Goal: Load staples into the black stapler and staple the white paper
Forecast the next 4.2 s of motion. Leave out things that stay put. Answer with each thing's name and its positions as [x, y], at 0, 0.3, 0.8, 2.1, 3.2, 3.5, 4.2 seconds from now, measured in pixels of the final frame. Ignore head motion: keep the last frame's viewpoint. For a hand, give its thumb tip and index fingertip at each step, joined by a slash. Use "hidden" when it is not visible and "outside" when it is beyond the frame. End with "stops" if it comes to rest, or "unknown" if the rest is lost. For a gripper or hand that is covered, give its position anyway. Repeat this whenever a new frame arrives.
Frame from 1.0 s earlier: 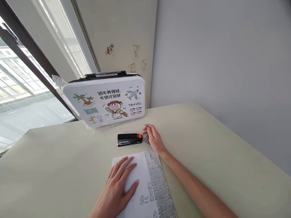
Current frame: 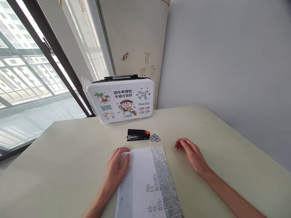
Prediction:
black stapler with orange button: [138, 135] [138, 135] [138, 135] [138, 133] [195, 165] [192, 166] [192, 166]
left hand: [129, 155]/[130, 154] [129, 154]/[131, 154] [135, 157]/[134, 153] [138, 133]/[137, 129] [195, 170]/[194, 161] [179, 170]/[175, 154] [178, 175]/[177, 167]
right hand: [181, 140]/[177, 144] [180, 140]/[176, 144] [180, 140]/[175, 145] [181, 139]/[176, 144] [192, 131]/[189, 134] [188, 135]/[184, 140] [194, 134]/[184, 143]

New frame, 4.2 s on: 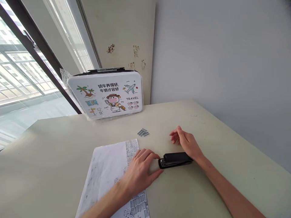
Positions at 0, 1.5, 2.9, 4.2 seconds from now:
left hand: [162, 169]/[160, 161] [147, 136]/[147, 135] [148, 153]/[145, 154] [159, 166]/[158, 162]

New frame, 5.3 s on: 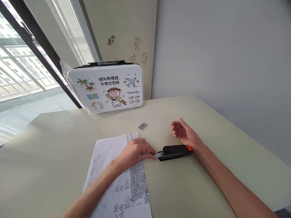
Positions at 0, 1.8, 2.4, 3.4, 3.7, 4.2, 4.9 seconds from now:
black stapler with orange button: [176, 152] [176, 152] [166, 172] [166, 174] [167, 174] [189, 162] [175, 164]
white printed paper: [118, 174] [114, 190] [123, 174] [126, 172] [126, 171] [126, 170] [114, 175]
left hand: [159, 159]/[156, 156] outside/[149, 209] [132, 213]/[159, 191] [136, 211]/[161, 189] [137, 211]/[161, 189] [137, 210]/[161, 188] [120, 217]/[148, 196]
right hand: [179, 118]/[173, 125] [153, 153]/[151, 157] [149, 161]/[143, 144] [147, 162]/[143, 149] [148, 161]/[144, 150] [148, 161]/[140, 150] [171, 170]/[167, 163]

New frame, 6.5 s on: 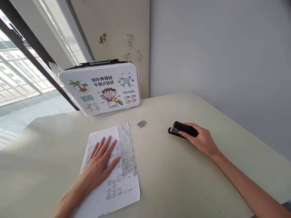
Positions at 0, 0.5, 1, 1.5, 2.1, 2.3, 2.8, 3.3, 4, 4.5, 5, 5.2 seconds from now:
black stapler with orange button: [183, 130] [182, 132] [183, 130] [212, 117] [175, 130] [144, 142] [137, 146] [136, 146] [125, 155] [132, 142] [129, 146] [132, 143]
white printed paper: [110, 163] [109, 161] [118, 172] [176, 160] [192, 153] stops
left hand: [117, 159]/[117, 140] [117, 153]/[118, 137] [124, 169]/[125, 149] [187, 155]/[175, 134] [148, 158]/[154, 150] [116, 145]/[121, 145] [110, 142]/[115, 144] [104, 139]/[109, 142] [104, 146]/[116, 141] [105, 148]/[109, 138] [121, 160]/[123, 142] [118, 157]/[120, 143]
right hand: [180, 132]/[182, 128] [179, 134]/[180, 130] [181, 131]/[182, 127] [210, 117]/[211, 112] [172, 133]/[173, 126] [142, 147]/[142, 139] [145, 132]/[141, 135] [138, 144]/[137, 142] [132, 159]/[116, 163] [140, 147]/[128, 143] [138, 149]/[127, 144] [138, 147]/[129, 141]

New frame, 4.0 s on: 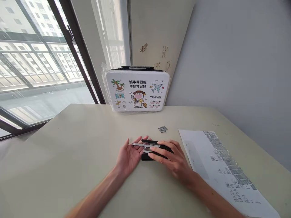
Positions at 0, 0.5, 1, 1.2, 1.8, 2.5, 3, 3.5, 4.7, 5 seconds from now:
black stapler with orange button: [156, 150] [162, 140] [158, 143] [160, 141] [142, 128] stops
strip of silver staples: hidden hidden hidden hidden hidden [157, 153] [203, 152] [241, 150] stops
left hand: [132, 138]/[142, 136] [136, 140]/[138, 133] [149, 154]/[152, 138] [147, 151]/[148, 139] [133, 137]/[137, 142] [135, 137]/[146, 140] [137, 137]/[144, 140] [139, 139]/[144, 142] [143, 142]/[146, 144] [143, 144]/[146, 145]
right hand: [161, 156]/[149, 155] [168, 147]/[161, 140] [166, 148]/[159, 141] [165, 147]/[159, 139] [143, 131]/[140, 124] [159, 157]/[157, 150] [239, 148]/[240, 148] [179, 149]/[176, 141] [163, 159]/[157, 146] [199, 152]/[194, 139]

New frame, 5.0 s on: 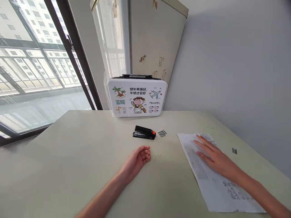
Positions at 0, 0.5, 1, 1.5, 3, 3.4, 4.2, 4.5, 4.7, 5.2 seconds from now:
black stapler with orange button: [144, 133] [144, 133] [144, 133] [144, 133] [186, 159] [185, 159] [187, 158] [188, 158] stops
white printed paper: [215, 168] [215, 168] [204, 177] [159, 185] [137, 174] stops
left hand: [146, 148]/[149, 149] [147, 147]/[149, 149] [151, 150]/[154, 155] [159, 168]/[160, 158] [152, 167]/[151, 150] [146, 159]/[147, 145] [179, 162]/[176, 159] [170, 163]/[167, 159] [166, 143]/[164, 142] [175, 131]/[171, 130]
right hand: [198, 154]/[193, 142] [214, 158]/[209, 143] [206, 168]/[200, 151] [169, 176]/[166, 158] [187, 161]/[182, 156] [194, 147]/[188, 149] [192, 151]/[185, 155] [193, 148]/[188, 156] [193, 146]/[190, 157] [194, 144]/[191, 155]

